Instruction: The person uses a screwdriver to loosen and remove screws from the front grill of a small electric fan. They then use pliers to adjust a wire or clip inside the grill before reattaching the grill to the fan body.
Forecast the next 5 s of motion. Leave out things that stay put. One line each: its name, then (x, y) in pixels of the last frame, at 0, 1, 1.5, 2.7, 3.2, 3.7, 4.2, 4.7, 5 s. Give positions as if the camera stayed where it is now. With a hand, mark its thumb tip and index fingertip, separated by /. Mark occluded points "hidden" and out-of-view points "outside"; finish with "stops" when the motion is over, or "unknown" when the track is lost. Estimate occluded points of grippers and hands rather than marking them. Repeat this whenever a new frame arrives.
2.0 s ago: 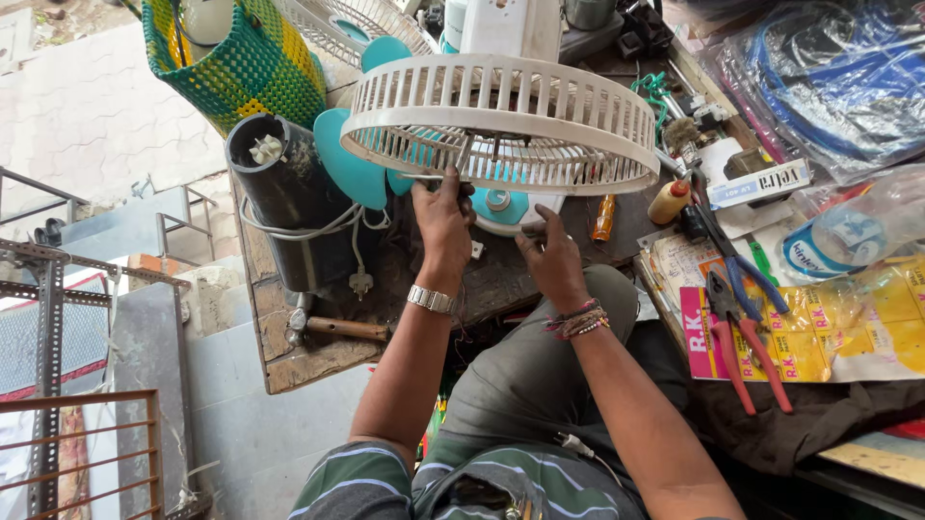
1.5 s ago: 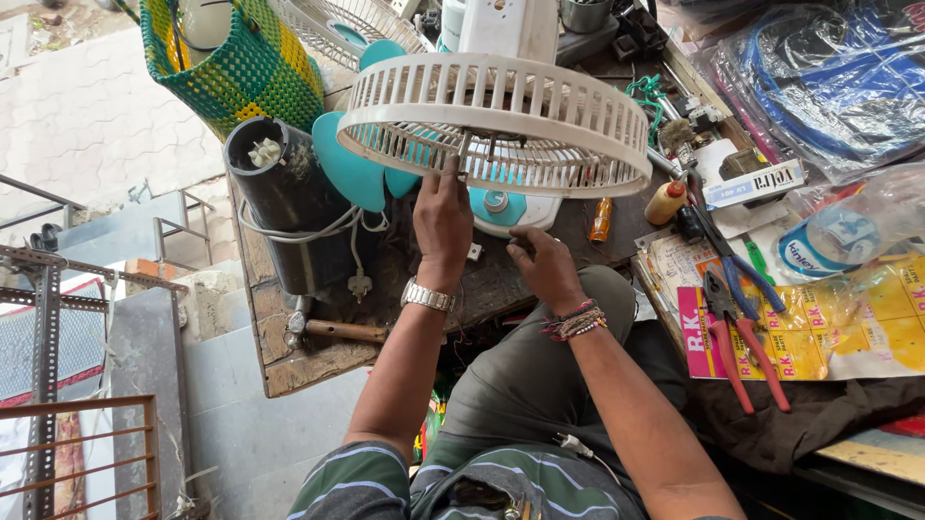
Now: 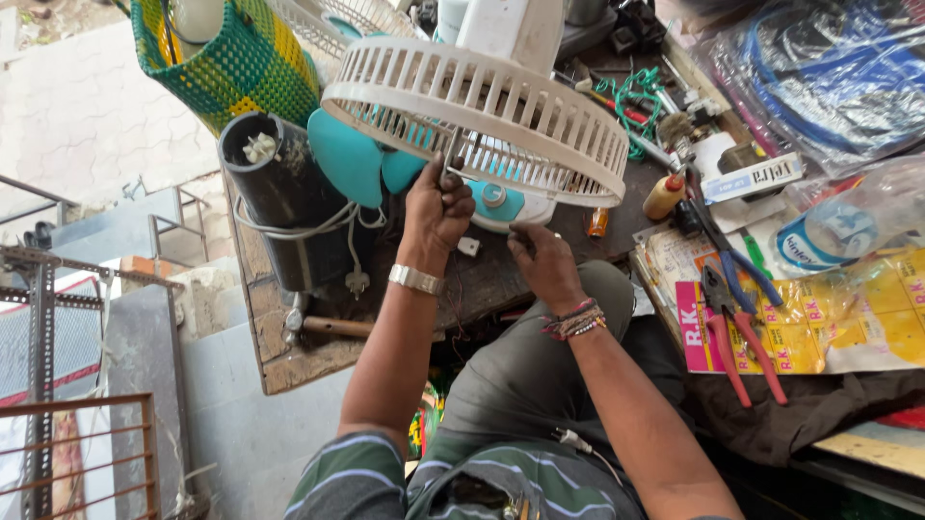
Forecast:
metal T-handle socket wrench: (448, 156) (457, 165) (460, 156) (438, 143) (438, 144) (432, 135) (421, 138) (432, 146) (432, 129)
left hand: (437, 158)/(449, 167) (440, 163)/(441, 167) (450, 165)/(466, 180) (443, 156)/(427, 144) (441, 162)/(424, 143) (429, 140)/(437, 141) (407, 151)/(407, 136) (442, 161)/(416, 118) (432, 153)/(440, 145)
right hand: (511, 248)/(514, 231) (535, 163)/(545, 83) (581, 119)/(582, 49) (585, 122)/(579, 56) (585, 126)/(574, 53) (576, 139)/(568, 59) (570, 134)/(561, 56) (570, 132)/(564, 54) (580, 130)/(566, 57)

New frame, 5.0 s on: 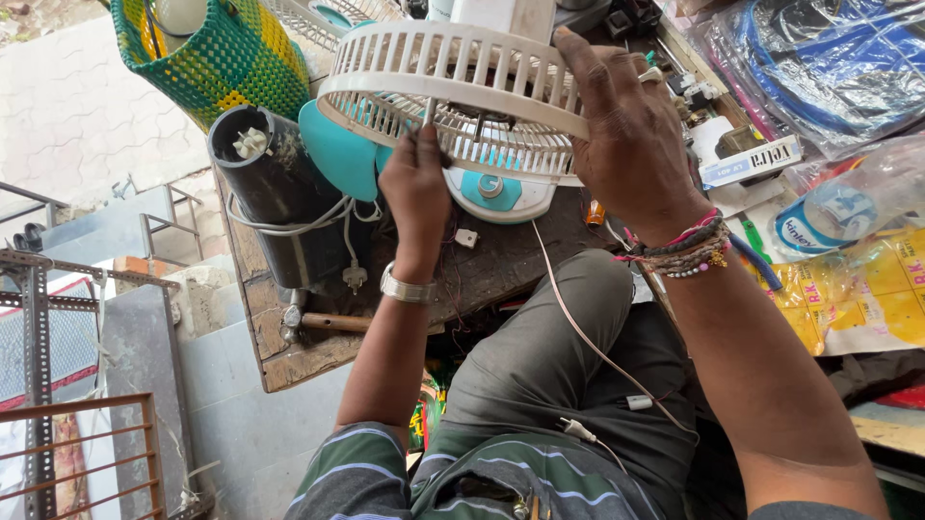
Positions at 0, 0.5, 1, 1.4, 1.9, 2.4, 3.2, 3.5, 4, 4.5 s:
white table fan with rear grill: (474, 91) (472, 84) (483, 86) (480, 75) (485, 92) (490, 95) (508, 92) (509, 87) (513, 86) (507, 92)
metal T-handle socket wrench: (429, 118) (487, 135) (510, 131) (505, 112) (500, 148) (511, 146) (529, 138) (529, 130) (529, 125) (525, 134)
left hand: (429, 144)/(437, 135) (489, 170)/(473, 153) (517, 150)/(498, 126) (496, 128)/(516, 133) (471, 122)/(508, 119) (448, 134)/(461, 142) (469, 145)/(468, 144) (490, 147)/(495, 151) (524, 150)/(514, 139) (501, 151)/(506, 159)
right hand: (583, 120)/(571, 42) (595, 106)/(581, 26) (597, 112)/(578, 21) (597, 100)/(587, 9) (541, 202)/(562, 179) (506, 156)/(508, 149) (536, 148)/(524, 149) (538, 143)/(513, 152) (516, 182)/(517, 144) (522, 176)/(529, 139)

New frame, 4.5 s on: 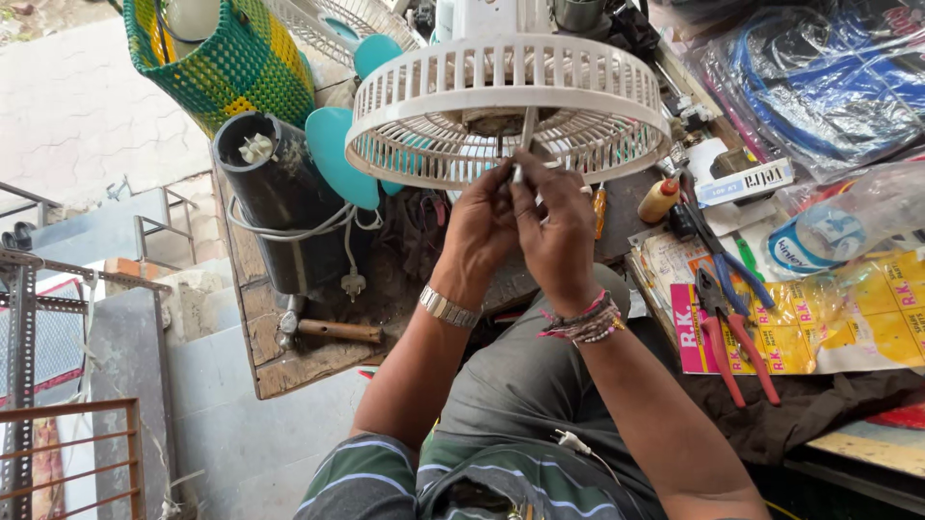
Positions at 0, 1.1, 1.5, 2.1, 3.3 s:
white table fan with rear grill: (507, 101) (502, 105) (486, 112) stops
metal T-handle socket wrench: (525, 142) (549, 201) (528, 255) stops
left hand: (500, 159)/(506, 166) (454, 105)/(452, 99) (451, 92)/(453, 92) (468, 102)/(450, 95) (483, 116)/(445, 96)
right hand: (521, 182)/(529, 146) (511, 251)/(512, 219) (503, 288)/(509, 259) stops

